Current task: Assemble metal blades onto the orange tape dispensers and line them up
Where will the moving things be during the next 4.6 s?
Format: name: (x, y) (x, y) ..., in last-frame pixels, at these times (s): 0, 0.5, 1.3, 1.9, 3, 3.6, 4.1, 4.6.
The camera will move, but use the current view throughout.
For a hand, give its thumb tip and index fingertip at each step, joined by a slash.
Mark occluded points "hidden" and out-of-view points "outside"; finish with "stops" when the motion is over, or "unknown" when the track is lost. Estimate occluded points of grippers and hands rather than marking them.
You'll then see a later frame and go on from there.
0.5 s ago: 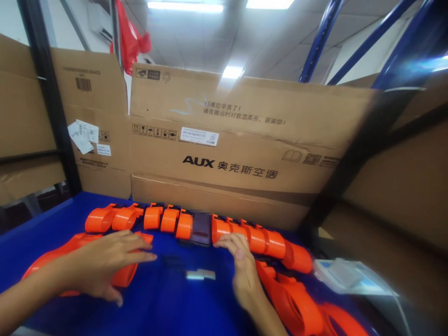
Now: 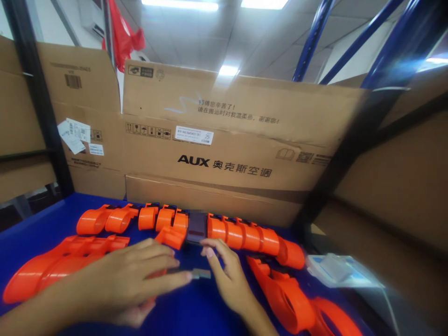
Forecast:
orange tape dispenser: (160, 257) (201, 282) (181, 257) (175, 258) (179, 262) (180, 266) (187, 285) (189, 286)
thin metal blade: hidden hidden hidden hidden (201, 274) (219, 242) (226, 238) (224, 241)
left hand: (150, 286)/(191, 278) (203, 319)/(240, 329) (187, 221)/(187, 230) (181, 222)/(179, 229) (184, 226)/(183, 233) (187, 227)/(185, 235) (198, 241)/(201, 243) (199, 242)/(202, 238)
right hand: (208, 248)/(200, 243) (211, 240)/(209, 245) (206, 260)/(203, 263) (210, 265)/(207, 269) (205, 272)/(207, 270) (217, 239)/(217, 247) (225, 233)/(222, 240) (223, 235)/(220, 244)

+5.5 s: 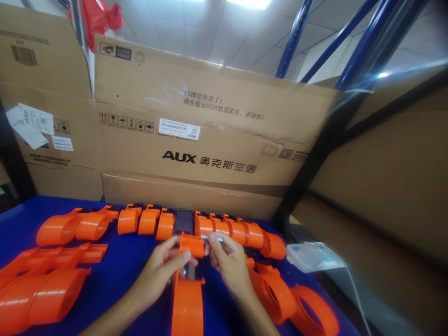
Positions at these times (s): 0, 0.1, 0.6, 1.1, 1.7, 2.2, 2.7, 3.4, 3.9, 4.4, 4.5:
orange tape dispenser: (187, 294) (187, 296) (182, 286) (181, 288) (173, 283) (150, 249) (155, 254) (177, 285) (179, 292) (177, 291) (175, 287)
thin metal blade: (211, 238) (209, 239) (200, 229) (196, 231) (185, 227) (160, 208) (165, 211) (181, 227) hidden hidden hidden
black blade cover: hidden hidden hidden hidden hidden hidden hidden (196, 236) (190, 238) (187, 235) (184, 232)
left hand: (191, 251)/(193, 242) (191, 252)/(194, 242) (183, 239)/(186, 237) (185, 241)/(189, 240) (180, 236)/(184, 238) (154, 215)/(156, 226) (159, 216)/(160, 228) (185, 242)/(185, 235) (188, 249)/(190, 236) (185, 244)/(188, 240) (181, 240)/(185, 239)
right hand: (210, 235)/(205, 241) (207, 237)/(203, 236) (217, 232)/(211, 232) (214, 234)/(208, 236) (205, 240)/(198, 232) (172, 282)/(159, 271) (175, 279)/(174, 275) (204, 242)/(203, 233) (201, 246)/(199, 235) (217, 234)/(211, 228) (216, 238)/(212, 244)

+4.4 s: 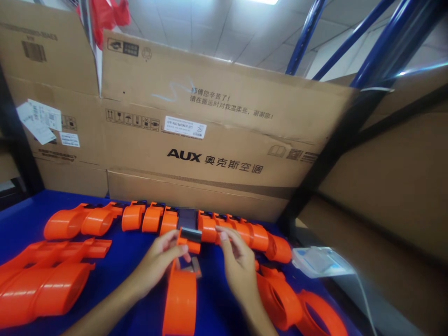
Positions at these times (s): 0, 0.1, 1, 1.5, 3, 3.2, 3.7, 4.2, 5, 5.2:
orange tape dispenser: (181, 290) (178, 286) (174, 283) (172, 285) (181, 288) (181, 289) (182, 289) (180, 297) (175, 300) (162, 271)
black blade cover: (191, 234) (188, 231) (186, 229) (187, 231) (184, 234) (185, 235) (184, 235) (193, 247) hidden hidden
small blue plastic clip: hidden hidden hidden hidden (198, 244) (197, 244) (194, 246) (200, 261) (190, 254) (160, 220)
left hand: (189, 243)/(192, 240) (185, 239)/(188, 239) (183, 238)/(184, 234) (182, 240)/(183, 235) (189, 239)/(188, 236) (189, 241)/(187, 237) (188, 241)/(187, 238) (196, 256)/(194, 233) (195, 254)/(198, 237) (164, 219)/(181, 224)
right hand: (221, 235)/(215, 228) (220, 238)/(216, 244) (211, 262)/(201, 254) (201, 270)/(201, 257) (201, 250)/(197, 239) (200, 252)/(196, 246) (199, 257)/(191, 247) (211, 247)/(207, 228) (201, 247)/(200, 239) (195, 255)/(189, 254)

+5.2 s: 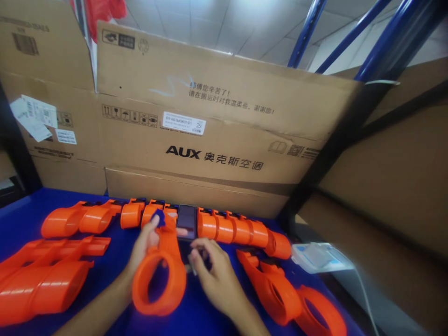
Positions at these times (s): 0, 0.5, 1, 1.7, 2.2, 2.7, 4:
orange tape dispenser: (161, 269) (156, 267) (172, 285) (197, 272) (197, 264) (198, 265) (176, 239)
small blue plastic clip: (159, 217) (151, 215) (170, 232) (176, 237) (177, 235) (178, 237) hidden
blue dispenser side plate: hidden hidden hidden (200, 239) (201, 240) (201, 241) (197, 248)
left hand: (163, 216)/(181, 222) (156, 214)/(172, 217) (175, 233)/(183, 224) (181, 237)/(182, 218) (184, 235)/(181, 219) (186, 238)/(181, 219) (182, 239)/(177, 217)
right hand: (195, 252)/(189, 251) (181, 284)/(171, 295) (208, 240)/(209, 233) (206, 241)/(199, 230) (203, 246)/(201, 231) (201, 247)/(200, 233) (192, 259)/(200, 228)

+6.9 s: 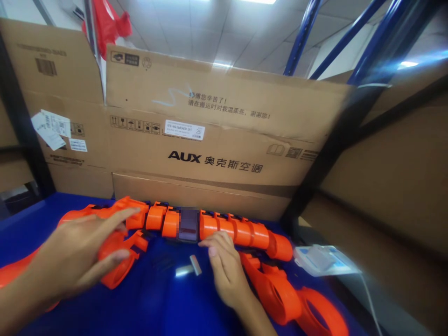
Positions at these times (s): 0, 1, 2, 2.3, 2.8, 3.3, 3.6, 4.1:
orange tape dispenser: hidden (202, 289) (165, 257) (172, 269) (182, 278) (177, 281) (182, 283) (197, 283)
thin metal blade: hidden hidden (188, 260) (208, 230) (212, 228) (211, 233) (211, 233) (210, 228)
right hand: (211, 246)/(199, 246) (207, 235)/(205, 249) (195, 258)/(193, 264) (213, 232)/(211, 237) (217, 230)/(214, 231) (216, 233)/(213, 239) (216, 233)/(213, 238) (219, 233)/(209, 236)

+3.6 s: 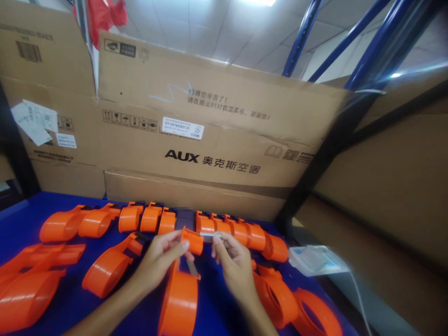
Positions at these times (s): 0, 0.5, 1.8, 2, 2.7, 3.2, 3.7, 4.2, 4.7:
orange tape dispenser: (179, 292) (195, 291) (178, 269) (175, 266) (185, 296) (176, 296) (172, 291) (176, 292) (178, 295)
thin metal blade: (209, 236) (208, 231) (184, 214) (180, 211) hidden hidden hidden hidden hidden
black blade cover: hidden hidden hidden (202, 251) (199, 241) (190, 239) (186, 234) (186, 234) (189, 238)
small blue plastic clip: hidden hidden hidden hidden hidden hidden hidden (210, 245) (201, 250)
right hand: (214, 236)/(211, 241) (217, 236)/(206, 239) (183, 274)/(180, 270) (197, 253)/(195, 245) (204, 249)/(202, 231) (209, 247)/(204, 236) (208, 276)/(209, 267) (210, 244)/(202, 243) (200, 252)/(206, 257)

